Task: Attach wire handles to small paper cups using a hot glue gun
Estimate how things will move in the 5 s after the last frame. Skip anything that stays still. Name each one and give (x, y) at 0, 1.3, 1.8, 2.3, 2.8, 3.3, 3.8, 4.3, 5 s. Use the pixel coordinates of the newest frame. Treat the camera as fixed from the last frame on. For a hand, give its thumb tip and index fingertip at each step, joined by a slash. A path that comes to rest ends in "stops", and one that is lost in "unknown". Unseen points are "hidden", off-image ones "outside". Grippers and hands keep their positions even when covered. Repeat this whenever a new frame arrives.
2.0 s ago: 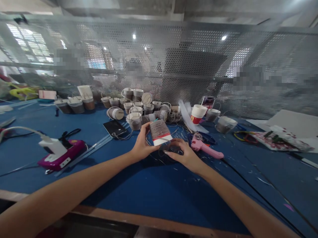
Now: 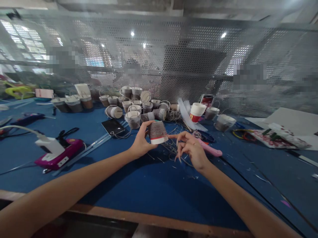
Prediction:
twine-wrapped red and white paper cup: (158, 132) (164, 138) (162, 133) (148, 123) (150, 124) (154, 127) stops
pink hot glue gun: (207, 147) (207, 147) (207, 147) (207, 147) (196, 142) (188, 135) (184, 138) (185, 137) (190, 134)
left hand: (158, 143)/(156, 123) (163, 155)/(162, 129) (163, 147)/(159, 124) (154, 132)/(142, 118) (153, 134)/(143, 118) (155, 137)/(149, 120) (157, 139)/(152, 121) stops
right hand: (184, 151)/(181, 142) (170, 153)/(177, 132) (174, 151)/(179, 138) (195, 134)/(201, 128) (201, 150)/(205, 140) (185, 139)/(181, 143) (181, 144)/(180, 147) (183, 142)/(184, 147) (185, 140)/(190, 146)

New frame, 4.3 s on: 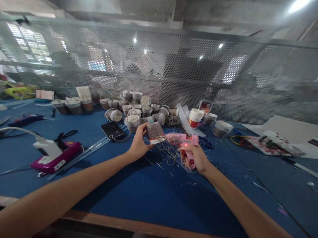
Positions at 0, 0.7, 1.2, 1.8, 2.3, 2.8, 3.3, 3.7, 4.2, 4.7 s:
pink hot glue gun: (184, 142) (188, 140) (195, 143) (210, 155) stops
left hand: (155, 144)/(150, 125) (155, 144)/(150, 125) (156, 144)/(151, 126) (157, 145)/(152, 127) (158, 147)/(155, 130) (157, 147)/(153, 130) (157, 146)/(152, 128) (158, 148)/(153, 129) stops
right hand: (181, 148)/(182, 153) (184, 145)/(188, 152) (196, 144)/(205, 136) (184, 146)/(178, 144) (190, 138)/(190, 135) (179, 145)/(175, 149) (193, 137)/(191, 142) (188, 137)/(184, 144) (176, 150)/(174, 155) (185, 139)/(180, 149)

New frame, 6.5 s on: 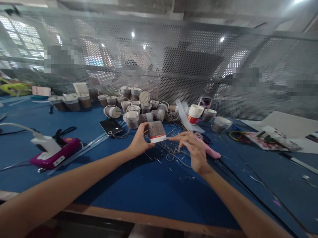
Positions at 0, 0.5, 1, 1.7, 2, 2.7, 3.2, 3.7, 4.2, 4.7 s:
twine-wrapped red and white paper cup: (157, 132) (159, 131) (160, 132) (162, 134) (157, 128) (155, 125) (166, 139) (161, 134) (146, 121) (153, 126)
pink hot glue gun: (207, 148) (207, 148) (207, 148) (207, 148) (207, 148) (207, 148) (207, 148) (207, 148) (207, 148) (199, 134)
left hand: (155, 143)/(151, 125) (157, 145)/(153, 125) (159, 148)/(156, 125) (159, 151)/(157, 126) (154, 138)/(154, 122) (154, 139)/(154, 123) (160, 160)/(164, 127) (157, 144)/(158, 124) (148, 131)/(137, 116) (154, 137)/(147, 118)
right hand: (186, 142)/(182, 150) (187, 136)/(185, 145) (180, 143)/(187, 127) (171, 146)/(174, 149) (169, 147)/(179, 153) (183, 144)/(182, 128) (169, 153)/(174, 127) (171, 149)/(172, 129) (196, 134)/(202, 130) (200, 140)/(208, 138)

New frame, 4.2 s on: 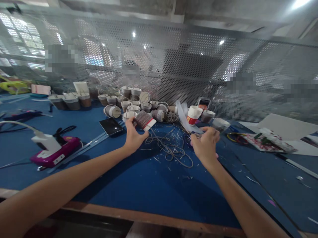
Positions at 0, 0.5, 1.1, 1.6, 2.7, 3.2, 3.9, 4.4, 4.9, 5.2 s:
twine-wrapped red and white paper cup: (145, 121) (152, 126) (154, 127) (155, 129) (155, 129) (156, 128) (157, 130) (157, 133) stops
pink hot glue gun: (196, 138) (197, 135) (186, 133) (178, 137) (185, 133) (198, 138) (201, 146) stops
left hand: (147, 131)/(137, 116) (153, 137)/(146, 119) (153, 138)/(149, 120) (154, 140)/(151, 121) (154, 139)/(149, 121) (153, 139)/(150, 120) (155, 141)/(150, 120) (152, 144)/(154, 122) (153, 144)/(156, 122) (154, 145)/(157, 123)
right hand: (194, 135)/(200, 130) (199, 140)/(206, 139) (179, 138)/(181, 139) (171, 142)/(174, 146) (178, 138)/(184, 145) (197, 142)/(208, 136) (163, 151)/(168, 144) (183, 134)/(183, 141) (178, 143)/(176, 143) (174, 142)/(172, 145)

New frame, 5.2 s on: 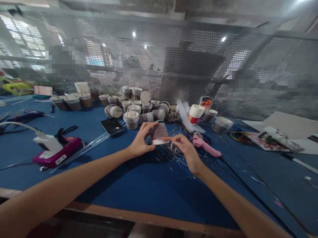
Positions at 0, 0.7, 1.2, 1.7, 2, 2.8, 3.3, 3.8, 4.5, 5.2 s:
twine-wrapped red and white paper cup: (160, 134) (161, 132) (159, 130) (160, 130) (161, 131) (160, 133) (159, 131) (161, 133) (156, 132) (154, 128)
pink hot glue gun: (204, 145) (204, 145) (204, 145) (204, 145) (204, 145) (204, 145) (204, 145) (204, 145) (198, 141) (186, 133)
left hand: (156, 145)/(159, 123) (158, 145)/(156, 123) (157, 144)/(153, 123) (158, 145)/(154, 122) (158, 147)/(155, 123) (157, 145)/(157, 121) (158, 143)/(155, 122) (160, 147)/(157, 123) (155, 141)/(154, 123) (155, 138)/(150, 120)
right hand: (176, 141)/(174, 145) (186, 139)/(183, 150) (195, 132)/(193, 137) (192, 133)/(189, 141) (189, 135)/(191, 132) (167, 158)/(176, 149) (179, 141)/(186, 146) (169, 154)/(178, 143) (202, 153)/(206, 143) (181, 141)/(178, 142)

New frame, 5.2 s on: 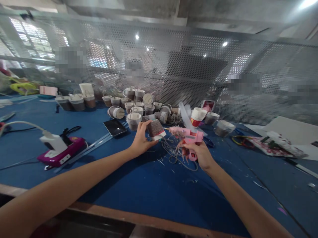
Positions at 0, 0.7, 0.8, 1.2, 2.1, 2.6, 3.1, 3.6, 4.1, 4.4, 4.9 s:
twine-wrapped red and white paper cup: (157, 130) (158, 131) (158, 131) (158, 129) (160, 131) (163, 137) (162, 135) (162, 134) (163, 135) (163, 135) (168, 140)
pink hot glue gun: (189, 136) (182, 141) (182, 140) (190, 137) (212, 149) stops
left hand: (158, 140)/(153, 122) (159, 142)/(155, 123) (159, 142)/(155, 123) (158, 140)/(153, 123) (159, 142)/(155, 121) (161, 148)/(159, 127) (160, 147)/(160, 127) (160, 146)/(158, 126) (160, 148)/(158, 128) (161, 148)/(159, 128) (163, 156)/(165, 130)
right hand: (183, 144)/(181, 144) (180, 151)/(180, 153) (180, 151)/(181, 153) (187, 148)/(186, 151) (184, 145)/(186, 136) (192, 134)/(191, 139) (176, 149)/(176, 154) (195, 134)/(195, 139) (192, 134)/(189, 143) (193, 136)/(195, 139) (173, 154)/(179, 129)

